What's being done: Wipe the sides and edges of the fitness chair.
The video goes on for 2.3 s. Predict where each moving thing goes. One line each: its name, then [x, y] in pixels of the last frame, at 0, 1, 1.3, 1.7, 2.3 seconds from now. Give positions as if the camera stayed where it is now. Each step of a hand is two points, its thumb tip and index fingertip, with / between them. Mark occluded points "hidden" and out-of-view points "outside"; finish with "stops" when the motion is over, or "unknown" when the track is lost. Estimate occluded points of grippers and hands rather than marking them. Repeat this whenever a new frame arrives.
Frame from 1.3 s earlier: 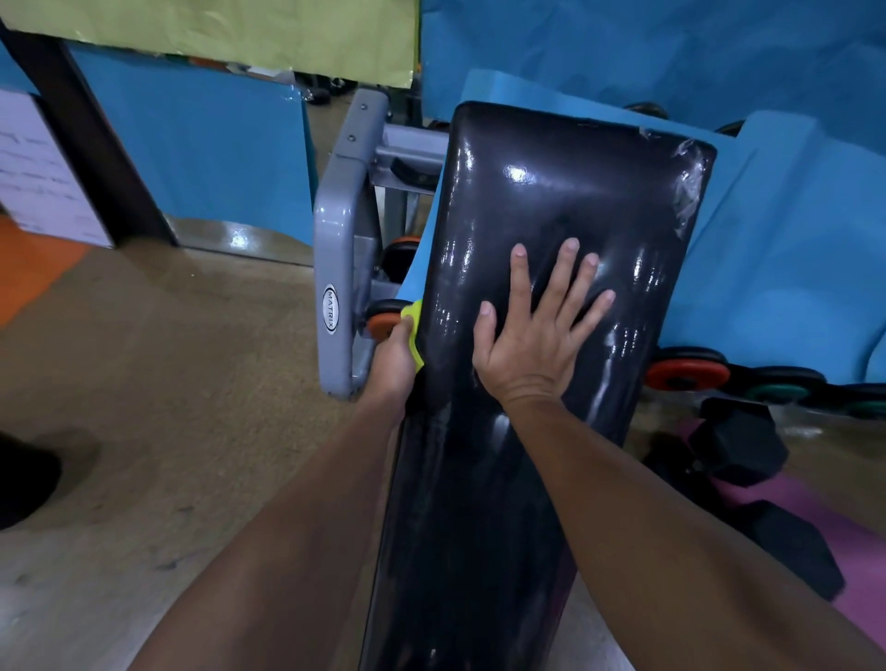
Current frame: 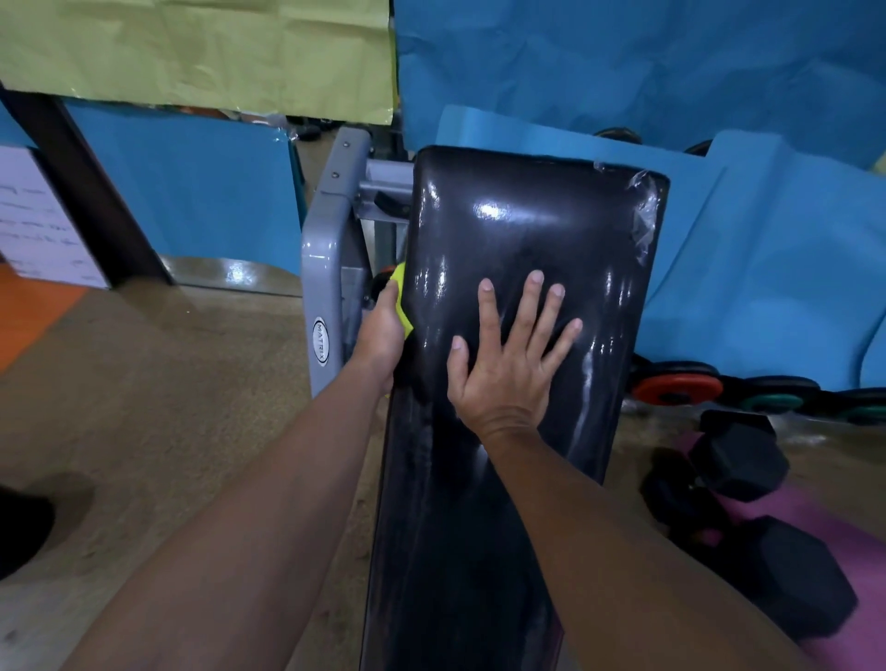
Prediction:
yellow-green cleaning cloth: [401, 296] [585, 273] [658, 424] [705, 604] outside
left hand: [398, 276]/[431, 296] [560, 271]/[580, 285] [683, 386]/[634, 356] [708, 593]/[688, 587] outside
right hand: [465, 330]/[495, 279] [570, 294]/[562, 285] [686, 399]/[672, 394] [721, 579]/[716, 589] outside

